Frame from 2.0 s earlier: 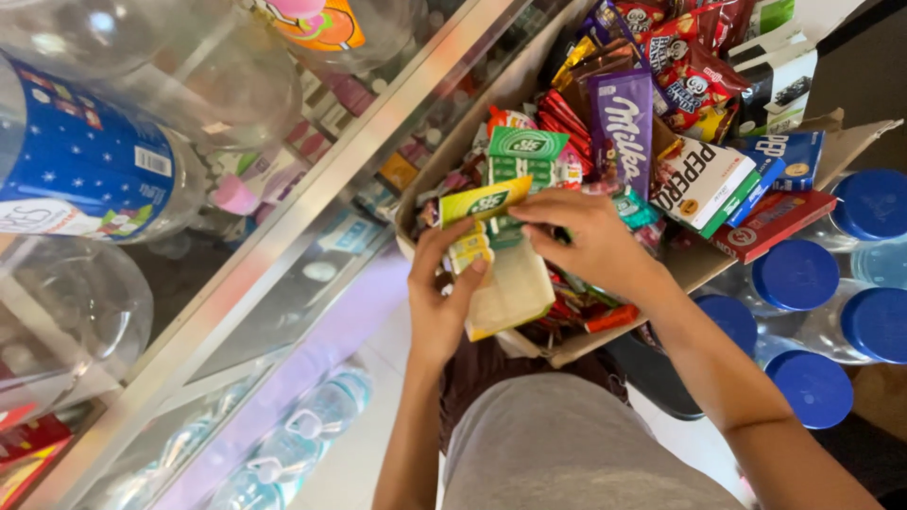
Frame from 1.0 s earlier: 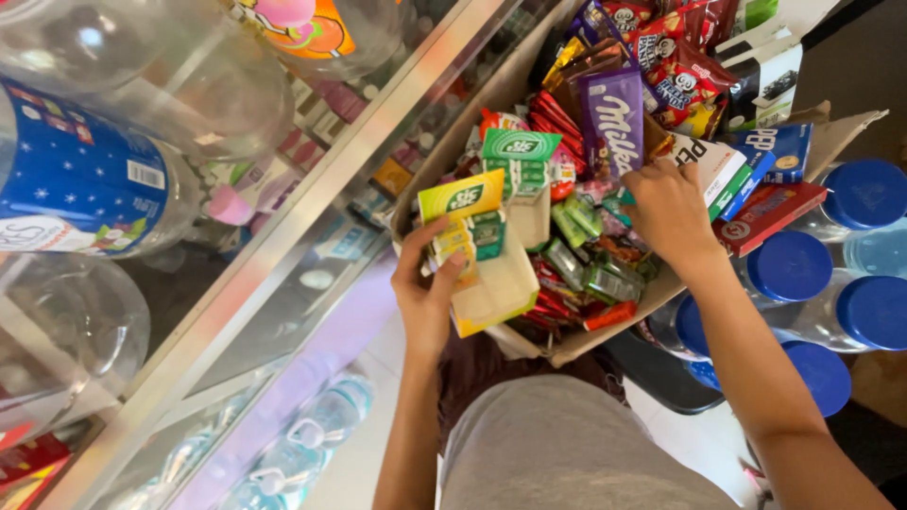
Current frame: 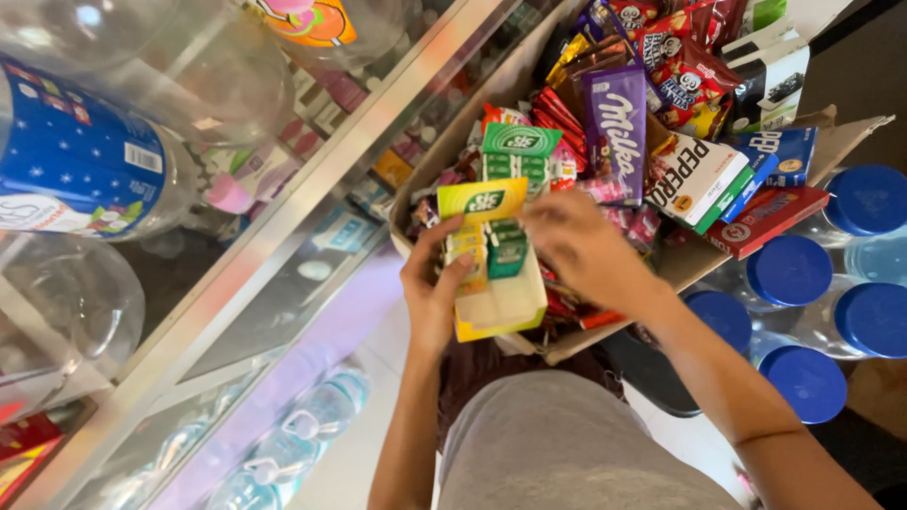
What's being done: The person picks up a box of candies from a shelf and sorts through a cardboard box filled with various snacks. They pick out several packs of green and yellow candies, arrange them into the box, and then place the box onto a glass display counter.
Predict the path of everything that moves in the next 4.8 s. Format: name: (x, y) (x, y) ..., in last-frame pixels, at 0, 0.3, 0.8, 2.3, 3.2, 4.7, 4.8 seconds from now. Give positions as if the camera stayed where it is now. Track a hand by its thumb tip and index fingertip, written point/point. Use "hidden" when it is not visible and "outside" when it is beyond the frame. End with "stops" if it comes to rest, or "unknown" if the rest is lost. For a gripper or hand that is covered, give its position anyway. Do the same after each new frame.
yellow Tic Tac display box: (492, 262) (485, 260) (462, 258) (437, 258) stops
dark green Tic Tac pack: (506, 239) (495, 237) (476, 238) (447, 238) stops
dark green Tic Tac pack: (507, 258) (497, 254) (479, 255) (451, 255) stops
pink Tic Tac pack: (602, 190) (601, 194) (597, 155) (494, 197) stops
pink Tic Tac pack: hidden hidden (616, 223) (610, 219) (509, 205) (493, 212) (493, 212)
left hand: (468, 261)/(459, 225) (463, 258)/(450, 227) (441, 259)/(427, 230) (415, 264)/(401, 238) stops
right hand: (535, 246)/(520, 220) (600, 205)/(593, 188) (599, 174)/(601, 145) (614, 217)/(603, 190) (523, 221)/(515, 187) (638, 251)/(613, 239) (640, 251)/(611, 236)

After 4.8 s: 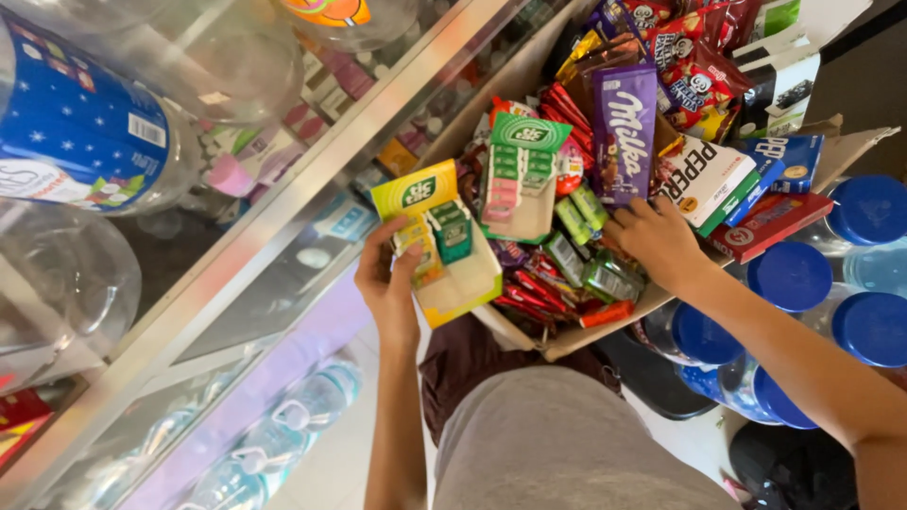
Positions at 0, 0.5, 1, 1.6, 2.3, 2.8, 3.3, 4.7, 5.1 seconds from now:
pink Tic Tac pack: hidden (624, 200) (515, 208) (498, 215) stops
lime green Tic Tac pack: (590, 207) (590, 207) (590, 207) (590, 207) (580, 208) (548, 179) stops
lime green Tic Tac pack: (572, 220) (572, 220) (572, 220) (572, 220) (572, 220) (572, 220) (572, 220) (536, 195) (546, 193)
right hand: (646, 246)/(616, 231) (624, 202)/(594, 167) (526, 225)/(525, 197) (513, 228)/(516, 215) (569, 221)/(587, 185) (555, 194)/(536, 163) (540, 193)/(538, 164) (533, 209)/(526, 185) (607, 217)/(602, 214)

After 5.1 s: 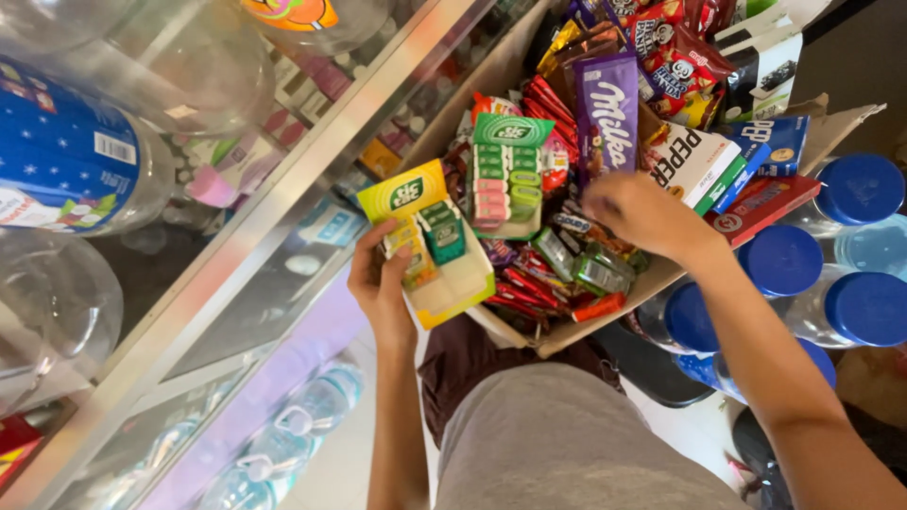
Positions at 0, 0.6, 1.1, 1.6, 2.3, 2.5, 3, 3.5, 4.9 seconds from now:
yellow Tic Tac display box: (427, 245) (446, 238) (434, 241) (429, 238) (463, 248) (473, 249) (465, 247) (460, 245) (467, 236)
dark green Tic Tac pack: (441, 225) (460, 219) (448, 220) (442, 217) (457, 219) (461, 219) (472, 221) (467, 220) hidden
dark green Tic Tac pack: (445, 242) (465, 237) (453, 237) (448, 234) (475, 245) (476, 243) (479, 238) (474, 239) hidden
orange Tic Tac pack: (598, 306) (598, 306) (598, 306) (593, 301) (495, 217) (492, 227) (530, 236) (508, 204) (491, 237)
green Doublemint mint container: (612, 254) (612, 254) (629, 240) (575, 215) stops
left hand: (405, 251)/(392, 227) (423, 245)/(412, 218) (411, 247)/(399, 222) (406, 245)/(393, 219) (444, 257)/(427, 226) (458, 260)/(439, 232) (444, 255)/(428, 228) (440, 253)/(424, 226) (443, 240)/(429, 213)
right hand: (592, 213)/(586, 210) (647, 267)/(657, 257) (644, 248)/(637, 244) (585, 310)/(597, 285) (498, 248)/(516, 209) (484, 261)/(504, 194) (535, 202)/(520, 198) (524, 214)/(532, 167) (588, 273)/(582, 259)

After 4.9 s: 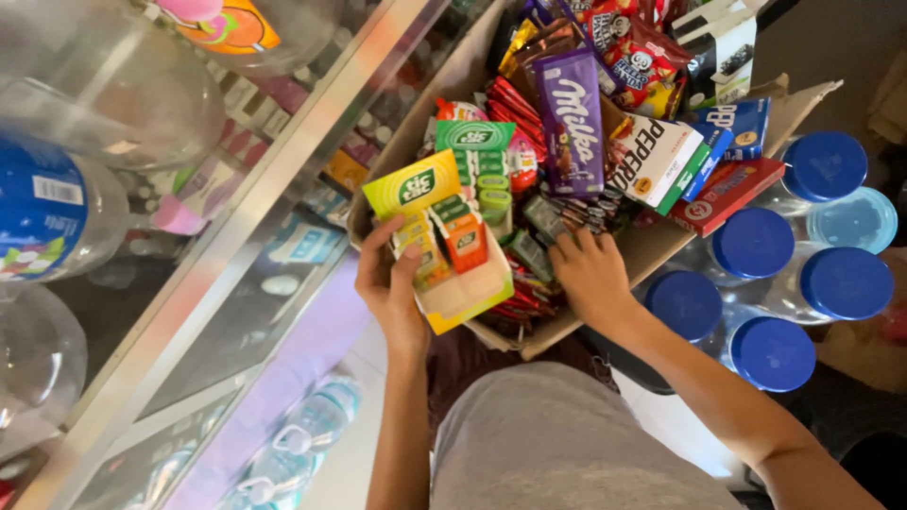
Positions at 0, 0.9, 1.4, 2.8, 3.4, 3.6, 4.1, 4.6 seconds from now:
yellow Tic Tac display box: (439, 242) (416, 239) (412, 246) (433, 244) (423, 249) (427, 249) (425, 252) (438, 251)
lime green Tic Tac pack: hidden (580, 255) (500, 207) hidden hidden hidden hidden hidden
orange Tic Tac pack: (465, 241) (445, 239) (439, 245) hidden (436, 230) (436, 233) (434, 242) (445, 245)
green Doublemint mint container: (546, 218) (546, 218) hidden (449, 257) (439, 259) (447, 245) (445, 267) (425, 284)
left hand: (415, 248)/(399, 221) (392, 251)/(376, 227) (387, 258)/(370, 235) (418, 256)/(423, 243) (402, 259)/(409, 249) (408, 259)/(411, 249) stops
right hand: (567, 269)/(561, 255) (589, 269)/(571, 247) (508, 218)/(496, 196) (463, 269)/(449, 228) (482, 256)/(483, 235) (489, 243)/(477, 205) (468, 271)/(452, 237) (446, 284)/(435, 260)

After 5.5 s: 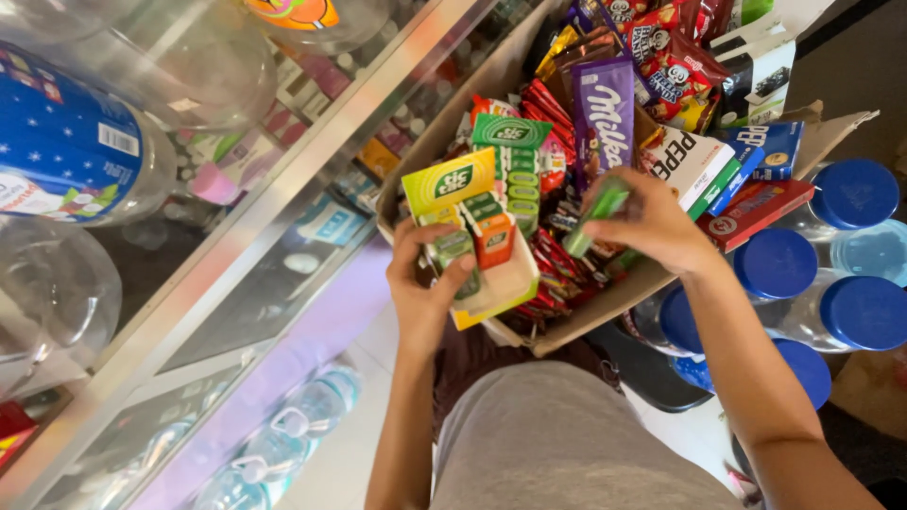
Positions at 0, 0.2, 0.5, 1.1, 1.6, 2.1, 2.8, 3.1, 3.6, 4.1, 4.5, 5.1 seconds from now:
yellow Tic Tac display box: (471, 238) (476, 238) (474, 239) (456, 237) (454, 239) (459, 238) (449, 232) (463, 235) stops
orange Tic Tac pack: (493, 239) (497, 239) (494, 226) (479, 229) (477, 239) (482, 222) (476, 233) (490, 236) (494, 239) (486, 241) (478, 227) (483, 226)
green Doublemint mint container: (456, 261) (459, 259) (455, 249) (438, 249) (441, 259) (439, 250) (430, 242) (442, 242) stops
green Doublemint mint container: (597, 217) (595, 232) (509, 251) (494, 267) (556, 208) (470, 272) (444, 266) (457, 266) stops
green Doublemint mint container: hidden hidden hidden hidden hidden (626, 255) (626, 255) (621, 249) (611, 238) (536, 184) (500, 236) (505, 241)
left hand: (474, 261)/(454, 235) (476, 260)/(456, 234) (476, 257)/(458, 235) (450, 248)/(439, 233) (449, 250)/(437, 235) (458, 268)/(438, 234) (468, 267)/(426, 228) (481, 272)/(441, 230) (484, 275)/(444, 231) (476, 277)/(440, 235) (486, 285)/(438, 238) (485, 283)/(440, 238)
right hand: (589, 228)/(590, 200) (620, 209)/(582, 197) (528, 249)/(509, 217) (524, 268)/(509, 239) (552, 247)/(554, 157) (478, 299)/(460, 237) (647, 269)/(645, 255) (653, 246)/(649, 246) (629, 233)/(613, 198) (549, 205)/(563, 152) (503, 259)/(506, 189) (513, 250)/(502, 210)

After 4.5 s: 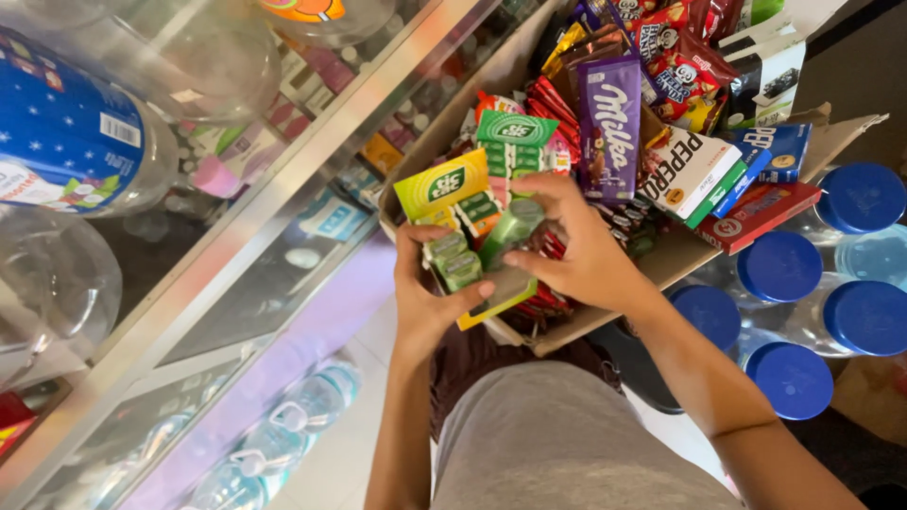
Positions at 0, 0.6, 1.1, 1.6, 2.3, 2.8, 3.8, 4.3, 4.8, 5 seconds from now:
green Doublemint mint container: (509, 235) (513, 241) (496, 240) (504, 242) (506, 235) (499, 238) (486, 242) (480, 246) (481, 239) (472, 235)
green Doublemint mint container: hidden hidden hidden hidden hidden (607, 210) (518, 251) (540, 239) (506, 268) (489, 274)
left hand: (492, 284)/(444, 236) (491, 282)/(446, 236) (482, 276)/(439, 229) (489, 276)/(446, 230) (485, 271)/(445, 226) (481, 270)/(443, 228) (483, 280)/(437, 236) (472, 280)/(428, 235) (480, 283)/(435, 236) (472, 284)/(430, 239)
right hand: (510, 258)/(514, 188) (520, 249)/(510, 209) (611, 235)/(609, 226) (642, 263)/(639, 228) (651, 265)/(636, 210) (640, 229)/(631, 202) (540, 247)/(532, 197) (548, 239)/(562, 159) (518, 281)/(502, 247) (501, 289)/(468, 257)

